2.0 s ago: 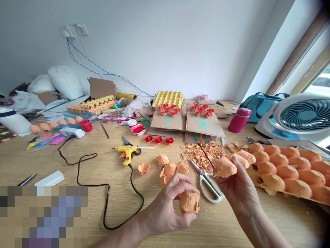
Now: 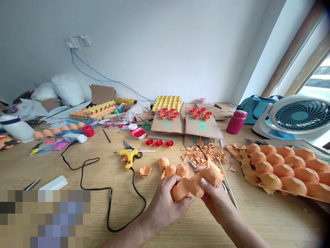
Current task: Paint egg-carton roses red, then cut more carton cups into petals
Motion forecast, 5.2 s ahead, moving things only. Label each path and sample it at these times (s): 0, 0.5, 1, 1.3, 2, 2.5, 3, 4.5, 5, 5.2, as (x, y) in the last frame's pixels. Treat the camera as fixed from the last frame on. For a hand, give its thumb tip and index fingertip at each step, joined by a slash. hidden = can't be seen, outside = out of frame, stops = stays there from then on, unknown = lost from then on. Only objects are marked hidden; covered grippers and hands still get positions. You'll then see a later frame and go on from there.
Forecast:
orange egg-carton cup: (179, 191) (181, 193) (184, 200) (160, 164) (162, 176) (164, 178) (163, 181) stops
orange egg-carton cup: (195, 186) (197, 186) (207, 177) (212, 171) (200, 181) (197, 185) (183, 194) (180, 196) (183, 202) (184, 210)
orange egg-carton cup: (212, 174) (210, 172) (218, 166) (223, 162) (211, 168) (206, 169) (197, 182) (196, 188) (198, 194) (200, 199)
left hand: (189, 199)/(186, 190) (189, 204)/(187, 195) (187, 212)/(191, 202) (162, 162)/(163, 157) (164, 170)/(165, 175) (167, 170)/(170, 169) (193, 201)/(188, 176) (189, 207)/(188, 181) (194, 217)/(191, 185) (189, 216)/(193, 189)

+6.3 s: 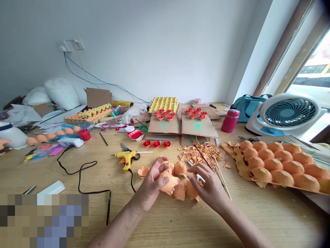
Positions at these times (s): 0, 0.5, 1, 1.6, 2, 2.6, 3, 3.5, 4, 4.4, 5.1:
white-handled scissors: (198, 174) (198, 174) (198, 174) (198, 174) (198, 174) (201, 177) (203, 175) (203, 169) (205, 171) (203, 174) (202, 174)
orange egg-carton cup: (168, 181) (174, 187) (174, 185) (178, 179) (169, 169) (158, 160) (159, 161) (162, 163) (165, 165) (166, 168) (176, 178)
left hand: (170, 178)/(169, 162) (185, 194)/(177, 170) (183, 195)/(177, 167) (183, 190)/(175, 162) (173, 177)/(168, 161) (163, 164)/(155, 156) (165, 166)/(158, 157) (168, 169)/(161, 158) (166, 170)/(166, 160) (163, 172)/(168, 163) (179, 189)/(179, 170)
right hand: (189, 177)/(187, 177) (182, 190)/(184, 191) (185, 191)/(187, 193) (190, 186)/(183, 189) (197, 179)/(188, 169) (205, 181)/(206, 179) (206, 177)/(209, 180) (201, 172)/(208, 178) (204, 163)/(196, 177) (203, 164)/(195, 180) (203, 165)/(193, 179)

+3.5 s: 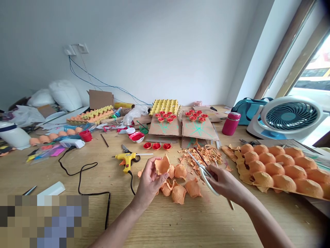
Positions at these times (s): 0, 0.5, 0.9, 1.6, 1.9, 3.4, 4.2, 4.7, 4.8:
white-handled scissors: (203, 172) (204, 175) (202, 177) (201, 178) (199, 173) (190, 179) (184, 182) (183, 180) (183, 179)
orange egg-carton cup: (178, 194) (178, 194) (178, 194) (178, 194) (178, 194) (178, 194) (180, 190) (184, 171) (184, 171)
orange egg-carton cup: (162, 165) (165, 167) (166, 171) (176, 181) (176, 180) (162, 181) (156, 169) (164, 177) (165, 178)
orange egg-carton cup: (193, 188) (193, 188) (193, 188) (193, 188) (193, 188) (188, 186) (190, 172) (193, 166) (193, 166)
left hand: (168, 172)/(161, 161) (166, 173)/(166, 162) (163, 175)/(168, 165) (179, 192)/(179, 173) (181, 193)/(176, 171) (164, 189)/(162, 176) (161, 172)/(157, 166) (168, 182)/(164, 172) (169, 185)/(164, 172)
right hand: (201, 175)/(208, 181) (204, 166)/(196, 180) (203, 167)/(195, 183) (202, 168)/(192, 182) (197, 173)/(191, 178) (195, 189)/(196, 186) (181, 197)/(187, 199) unknown

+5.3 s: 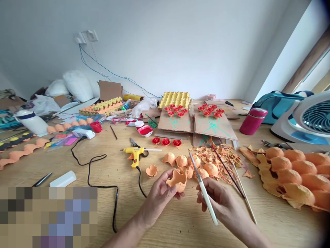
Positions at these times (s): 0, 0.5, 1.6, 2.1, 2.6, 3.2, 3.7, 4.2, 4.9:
white-handled scissors: (203, 187) (208, 182) (195, 193) stops
orange egg-carton cup: (177, 180) (186, 189) (173, 175) (179, 184) (181, 186) (179, 184) stops
left hand: (178, 186)/(180, 173) (188, 199)/(184, 176) (175, 185)/(169, 168) (180, 193)/(176, 174) (181, 195)/(177, 176) (180, 194)/(176, 175) (180, 194)/(175, 175) (179, 195)/(176, 176) (177, 192)/(174, 175)
right hand: (196, 192)/(201, 199) (197, 190)/(200, 189) (194, 200)/(197, 198) (193, 202)/(195, 199) (193, 201)/(198, 203) (193, 204)/(196, 201) (194, 202)/(203, 207) (194, 200)/(199, 204) (194, 200)/(204, 208)

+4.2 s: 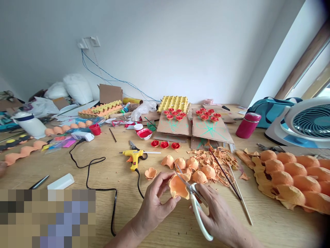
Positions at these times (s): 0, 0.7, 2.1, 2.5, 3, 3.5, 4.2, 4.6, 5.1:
white-handled scissors: (193, 196) (194, 197) (194, 197) (194, 197) (193, 197) (198, 201) (204, 188) (203, 187) (201, 190)
orange egg-carton cup: (178, 187) (176, 185) (179, 190) (178, 187) (175, 185) (172, 185) (170, 178) stops
left hand: (178, 196)/(175, 177) (176, 193)/(173, 176) (177, 198)/(176, 180) (176, 195)/(177, 177) (170, 190)/(173, 175) (166, 186)/(171, 175) (169, 183)/(175, 171) (173, 187)/(173, 173) (171, 185)/(172, 172)
right hand: (192, 202)/(197, 205) (192, 201)/(202, 210) (190, 204)/(196, 206) (190, 205)/(197, 210) (190, 203)/(194, 215) (203, 200)/(190, 219) (214, 181)/(194, 196) (212, 181)/(191, 197) (205, 185)/(189, 198)

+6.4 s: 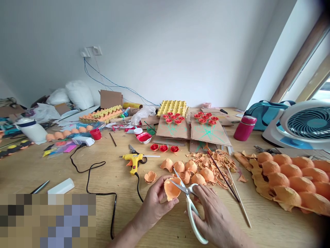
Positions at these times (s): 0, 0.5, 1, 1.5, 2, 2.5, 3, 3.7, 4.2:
white-handled scissors: (190, 198) (190, 200) (190, 200) (190, 200) (191, 200) (191, 199) (191, 200) (194, 200) (198, 200)
left hand: (178, 201)/(175, 180) (178, 203)/(175, 180) (175, 199)/(171, 179) (179, 205)/(175, 185) (175, 199)/(173, 180) (176, 201)/(175, 183) (174, 198)/(177, 181) (168, 193)/(170, 179) (166, 193)/(172, 182)
right hand: (189, 207)/(194, 206) (190, 208)/(196, 210) (190, 208)/(197, 212) (188, 209)/(194, 208) (190, 207)/(199, 213) (190, 206)/(197, 210) (189, 206)/(198, 213) (190, 203)/(194, 218) (202, 196)/(192, 218)

